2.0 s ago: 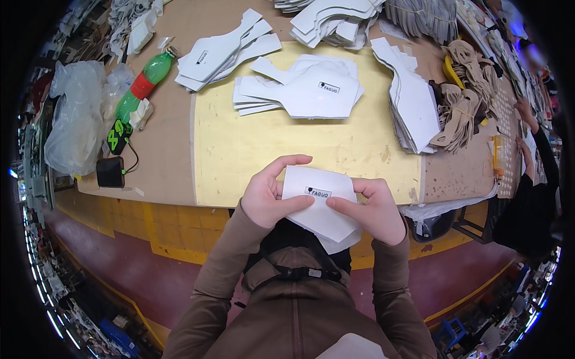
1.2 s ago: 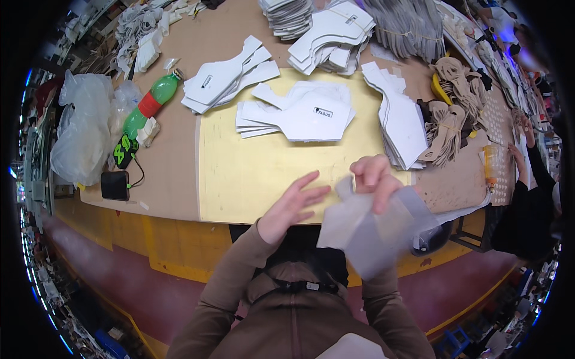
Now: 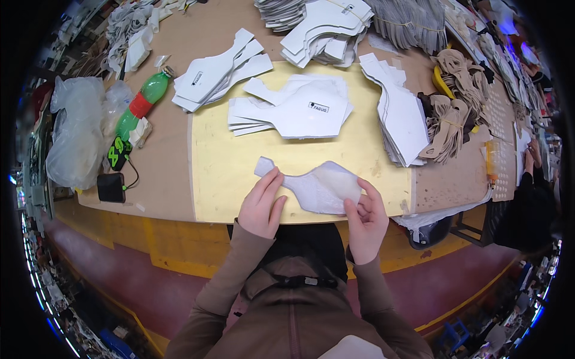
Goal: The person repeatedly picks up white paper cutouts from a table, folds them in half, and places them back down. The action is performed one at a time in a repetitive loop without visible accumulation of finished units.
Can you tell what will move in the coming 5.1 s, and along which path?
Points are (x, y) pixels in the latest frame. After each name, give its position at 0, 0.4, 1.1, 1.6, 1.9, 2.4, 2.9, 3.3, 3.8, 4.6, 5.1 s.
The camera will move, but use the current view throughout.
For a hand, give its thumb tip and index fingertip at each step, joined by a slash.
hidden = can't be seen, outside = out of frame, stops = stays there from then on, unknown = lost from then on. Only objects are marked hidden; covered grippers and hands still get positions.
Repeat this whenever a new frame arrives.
white FAGUO cutout: (319, 188) (322, 191) (332, 192) (338, 193) (338, 194) (336, 193) (317, 189) (327, 190) (336, 192) (219, 77) hidden
left hand: (282, 198)/(281, 176) (301, 205)/(303, 188) (314, 208)/(328, 182) (328, 201)/(334, 174) (328, 200)/(334, 175) (333, 206)/(345, 180) (358, 226)/(359, 183) (355, 222)/(373, 202) (325, 198)/(334, 180) (204, 107)/(180, 99) (210, 89)/(185, 79)
right hand: (345, 201)/(353, 180) (348, 206)/(351, 190) (349, 198)/(356, 180) (357, 198)/(363, 184) (360, 199)/(367, 186) (362, 191)/(366, 183) (368, 198)/(369, 179) (380, 190)/(377, 177) (344, 201)/(347, 191) (372, 188)/(370, 182) (352, 192)/(350, 185)

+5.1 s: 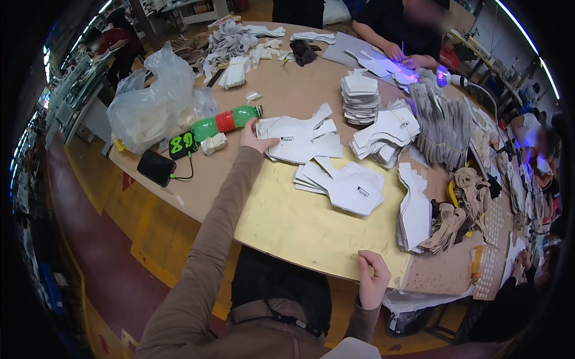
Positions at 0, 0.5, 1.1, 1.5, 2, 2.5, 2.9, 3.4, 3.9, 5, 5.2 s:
stack of white cutouts: (296, 140) (286, 135) (312, 231) (295, 129) (287, 130) (224, 164) (230, 163) stops
white FAGUO cutout: (353, 191) (353, 191) (353, 191) (353, 191) (353, 191) (353, 191) (353, 191) (349, 249) (343, 262) (333, 263) (332, 263)
left hand: (280, 141)/(261, 121) (275, 146)/(260, 125) (281, 238)/(288, 221) (277, 135)/(274, 120) (270, 135)/(263, 122) (189, 177)/(176, 167) (319, 221)/(325, 204) (316, 268)/(331, 264) (326, 261)/(330, 227) (328, 262)/(332, 237) (328, 261)/(331, 236)
right hand: (362, 259)/(362, 254) (344, 260)/(343, 255) (323, 251)/(360, 221) (338, 239)/(351, 220) (332, 240)/(336, 228) (355, 225)/(356, 215) (353, 242)/(350, 234) (364, 255)/(359, 247) (360, 265)/(355, 252) (342, 267)/(350, 245) (342, 267)/(351, 245)

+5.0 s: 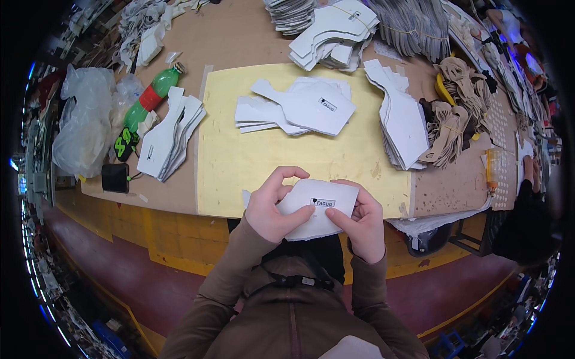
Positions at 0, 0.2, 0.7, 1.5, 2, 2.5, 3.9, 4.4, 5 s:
white FAGUO cutout: (314, 209) (314, 208) (292, 183) (294, 183) (296, 182) (294, 185) (237, 184) (231, 175) (231, 175)
white FAGUO cutout: (318, 108) (318, 108) (318, 108) (318, 108) (318, 108) (309, 111) (330, 188) (313, 200) (317, 189)
small FAGUO label: (328, 105) (328, 105) (328, 105) (328, 105) (328, 105) (319, 109) (347, 188) (322, 194) (322, 187)
left hand: (308, 210)/(303, 177) (307, 209)/(302, 176) (304, 126)/(295, 93) (295, 211)/(297, 185) (302, 212)/(304, 186) (278, 201)/(284, 184) (226, 196)/(223, 184) (274, 211)/(278, 203) (313, 227)/(320, 198)
right hand: (326, 212)/(330, 181) (327, 211)/(331, 180) (363, 176)/(365, 164) (322, 205)/(317, 191) (317, 207)/(313, 187) (334, 144)/(337, 123) (358, 217)/(364, 214) (346, 219)/(343, 209) (329, 224)/(329, 202)

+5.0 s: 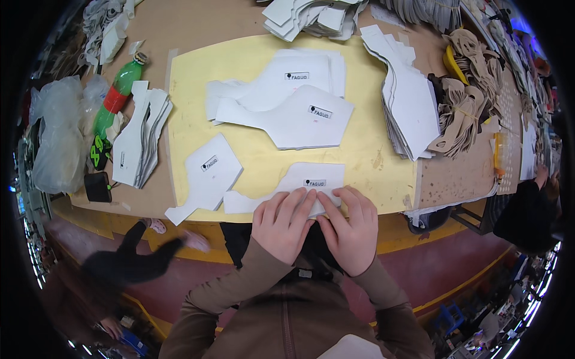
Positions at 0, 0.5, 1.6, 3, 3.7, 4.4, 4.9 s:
white FAGUO cutout: (308, 186) (308, 186) (308, 195) (315, 204) (316, 235) (298, 232) (297, 219)
small FAGUO label: (314, 182) (315, 183) (316, 187) (318, 202) (323, 209) (329, 217) (334, 218)
left hand: (307, 222)/(313, 192) (305, 225)/(310, 193) (307, 230)/(312, 216) (326, 236)/(328, 227) (313, 244)/(305, 245) (266, 252)/(266, 245) (240, 220)/(241, 228)
right hand: (324, 218)/(323, 195) (325, 219)/(324, 197) (336, 213)/(329, 204) (338, 233)/(342, 227) (331, 237)/(330, 233) (368, 208)/(364, 182) (366, 219)/(380, 183)

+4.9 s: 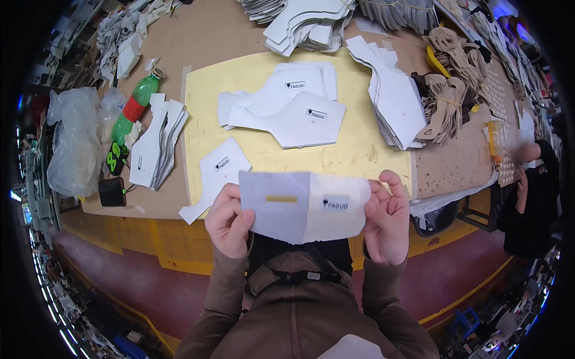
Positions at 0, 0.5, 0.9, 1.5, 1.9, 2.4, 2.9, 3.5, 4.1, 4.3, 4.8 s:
white FAGUO cutout: (301, 206) (301, 180) (301, 182) (305, 188) (320, 190) (323, 183) (300, 232) (308, 251) (306, 195) stops
small FAGUO label: (335, 205) (323, 184) (321, 186) (293, 178) (277, 174) (334, 207) (355, 185) (309, 180) stops
left hand: (250, 209)/(250, 219) (313, 205)/(310, 194) (320, 207)/(320, 199) (302, 198)/(302, 195) (265, 178)/(267, 177) (316, 221)/(322, 206) (254, 248)/(262, 240) (310, 261)/(316, 220) (296, 192)/(287, 190) stops
right hand: (364, 204)/(375, 172) (342, 193)/(345, 181) (332, 206)/(334, 186) (326, 209)/(326, 200) (360, 198)/(357, 188) (342, 208)/(342, 191) (362, 185)/(363, 170) (321, 250)/(316, 226) (334, 191)/(333, 177) stops

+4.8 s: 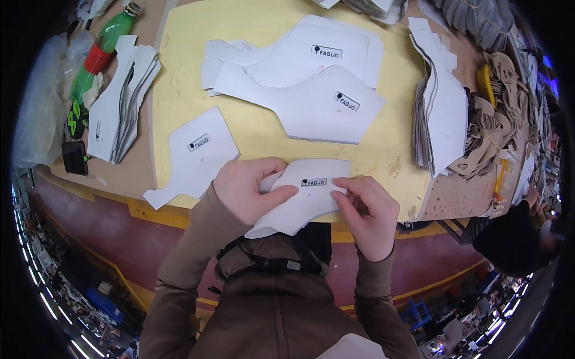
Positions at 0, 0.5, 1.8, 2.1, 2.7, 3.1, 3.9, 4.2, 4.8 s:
left hand: (292, 190)/(280, 183) (290, 193)/(281, 182) (290, 194)/(283, 179) (292, 192)/(285, 174) (295, 190)/(285, 172) stops
right hand: (337, 194)/(339, 181) (337, 194)/(338, 180) (335, 193)/(335, 178) (333, 196)/(332, 179) (333, 190)/(342, 167) (337, 188)/(340, 169) (344, 184)/(344, 169) (341, 194)/(328, 183) (339, 199)/(327, 184)

